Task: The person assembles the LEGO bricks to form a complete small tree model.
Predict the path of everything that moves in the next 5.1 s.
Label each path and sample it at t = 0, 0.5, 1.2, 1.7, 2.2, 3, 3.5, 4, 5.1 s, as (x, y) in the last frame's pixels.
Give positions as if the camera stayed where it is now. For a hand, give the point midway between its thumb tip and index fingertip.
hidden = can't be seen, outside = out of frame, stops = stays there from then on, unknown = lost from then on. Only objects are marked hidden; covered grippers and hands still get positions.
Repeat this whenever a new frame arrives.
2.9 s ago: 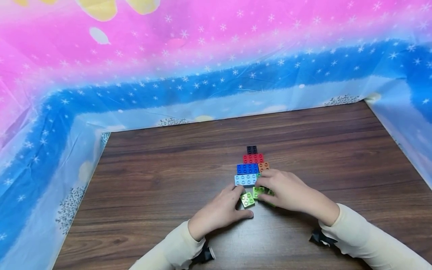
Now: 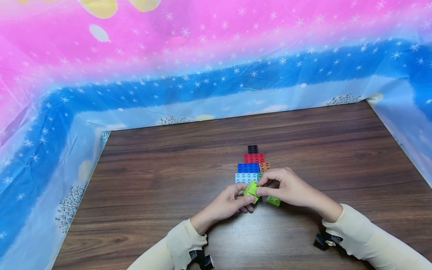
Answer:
lime green square brick: (273, 201) (273, 201) (273, 201) (273, 201) (273, 201) (273, 201) (275, 198) (272, 199) (259, 188)
right hand: (251, 189) (250, 189) (250, 191) (251, 192) (251, 191) (262, 192) (263, 201) (263, 198) (257, 187)

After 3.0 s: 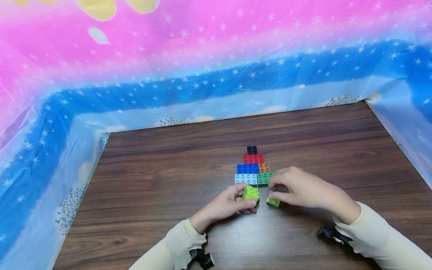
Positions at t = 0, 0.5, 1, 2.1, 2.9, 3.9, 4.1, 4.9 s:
lime green square brick: (273, 201) (274, 198) (271, 200) (258, 189) (257, 189) stops
right hand: (261, 193) (262, 201) (263, 199) (256, 188) (254, 188) stops

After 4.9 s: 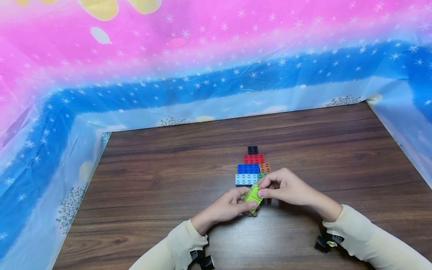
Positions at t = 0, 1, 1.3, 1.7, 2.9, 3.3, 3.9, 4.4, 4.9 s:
lime green square brick: (251, 203) (251, 205) (250, 207) (251, 208) (251, 213) (246, 206) (242, 200) stops
lime green square brick: (254, 197) (253, 198) (252, 199) (255, 201) (255, 207) (253, 204) (249, 196) stops
lime green square brick: (257, 191) (256, 192) (254, 192) (257, 193) (260, 201) (262, 202) (256, 191) stops
left hand: (252, 199) (252, 199) (253, 196) (254, 197) (255, 205) (255, 202) (251, 191) (249, 187) (248, 186)
right hand: (253, 191) (253, 192) (251, 191) (249, 172) (244, 186) (247, 180) (252, 172) (250, 175) (248, 175)

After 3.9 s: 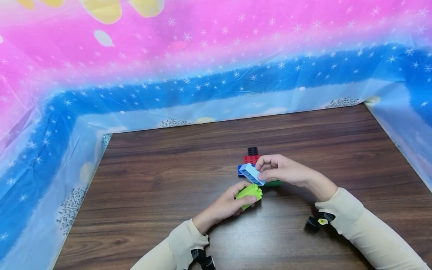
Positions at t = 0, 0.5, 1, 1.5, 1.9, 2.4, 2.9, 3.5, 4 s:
light blue long brick: (252, 175) (251, 175) (249, 176) (248, 175) (247, 173) (247, 174) (246, 175) (242, 176) (242, 175)
right hand: (253, 173) (251, 175) (248, 176) (247, 175) (246, 174) (246, 175) (245, 176) (256, 175) (266, 193)

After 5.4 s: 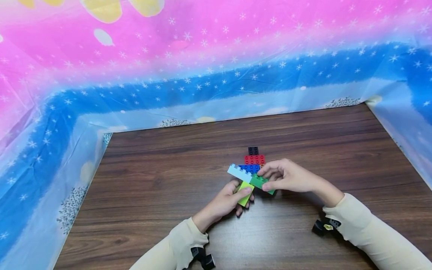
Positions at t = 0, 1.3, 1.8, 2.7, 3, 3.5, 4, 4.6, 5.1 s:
lime green square brick: (247, 187) (247, 188) (246, 193) (246, 195) (246, 195) (244, 194) (247, 195) stops
dark green long brick: (262, 184) (262, 186) (262, 188) (262, 191) (262, 193) (260, 193) (262, 194) stops
dark blue long brick: (250, 169) (250, 169) (250, 169) (249, 171) (254, 176) (251, 173) (255, 170) (253, 175) (254, 177)
right hand: (255, 180) (253, 184) (253, 184) (244, 173) (247, 180) (244, 171) (249, 166) (248, 170) (249, 171)

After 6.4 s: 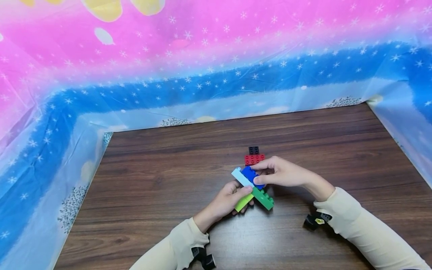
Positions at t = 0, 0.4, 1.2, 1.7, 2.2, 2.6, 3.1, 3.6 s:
lime green square brick: (249, 197) (249, 197) (249, 198) (248, 198) (248, 197) (248, 197) (246, 196) (241, 189)
dark blue long brick: (253, 178) (252, 177) (252, 178) (252, 178) (251, 178) (250, 177) (249, 177) (246, 173)
right hand: (247, 173) (246, 173) (245, 173) (245, 173) (245, 173) (244, 173) (243, 173) (243, 162)

